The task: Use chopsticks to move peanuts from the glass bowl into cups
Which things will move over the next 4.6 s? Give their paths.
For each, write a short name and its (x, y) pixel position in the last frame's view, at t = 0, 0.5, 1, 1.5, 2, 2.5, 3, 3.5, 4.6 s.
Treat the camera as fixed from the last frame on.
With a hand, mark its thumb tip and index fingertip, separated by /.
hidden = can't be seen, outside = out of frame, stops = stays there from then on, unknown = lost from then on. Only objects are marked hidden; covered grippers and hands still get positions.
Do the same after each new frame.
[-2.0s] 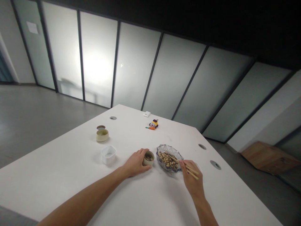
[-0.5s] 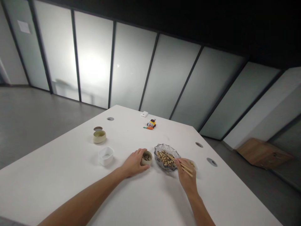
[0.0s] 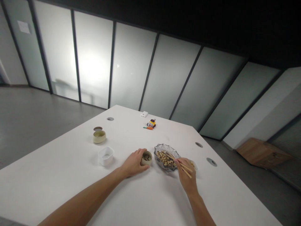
pair of wooden chopsticks: (180, 164) (181, 165) (181, 166) (181, 164) (184, 166) (181, 164) (186, 163) (188, 166) (186, 164)
right hand: (176, 161)/(174, 162) (177, 161)/(175, 162) (176, 161)/(174, 162) (181, 160)/(177, 162) (181, 160)/(179, 162) (178, 160)/(176, 163) (187, 157)/(184, 160) (181, 159)/(179, 158) (184, 159)/(181, 160)

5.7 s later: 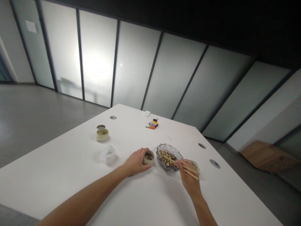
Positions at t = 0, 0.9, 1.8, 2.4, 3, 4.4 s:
pair of wooden chopsticks: (183, 166) (190, 165) (187, 167) (193, 165) (184, 167) (183, 164)
right hand: (178, 162)/(175, 164) (190, 159)/(186, 162) (183, 162)/(181, 166) (192, 159)/(187, 161) (180, 162)/(177, 164) (185, 161)/(180, 162)

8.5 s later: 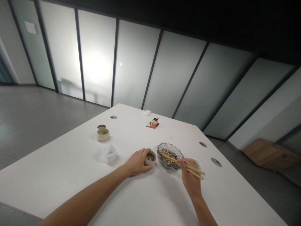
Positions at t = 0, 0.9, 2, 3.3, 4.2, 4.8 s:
right hand: (181, 161)/(177, 162) (183, 159)/(179, 161) (177, 161)/(174, 162) (188, 158)/(184, 159) (189, 157)/(187, 160) (184, 160)/(181, 163)

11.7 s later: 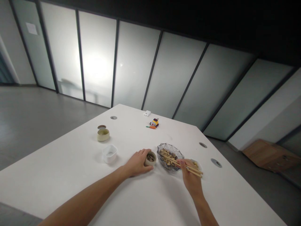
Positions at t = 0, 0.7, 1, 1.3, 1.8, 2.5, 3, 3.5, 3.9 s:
right hand: (181, 161)/(176, 163) (181, 161)/(181, 157) (180, 161)/(179, 159) (178, 162)/(175, 162) (179, 161)/(176, 163) (180, 161)/(177, 163) (179, 161)/(175, 163) (186, 161)/(180, 161) (186, 160)/(182, 161)

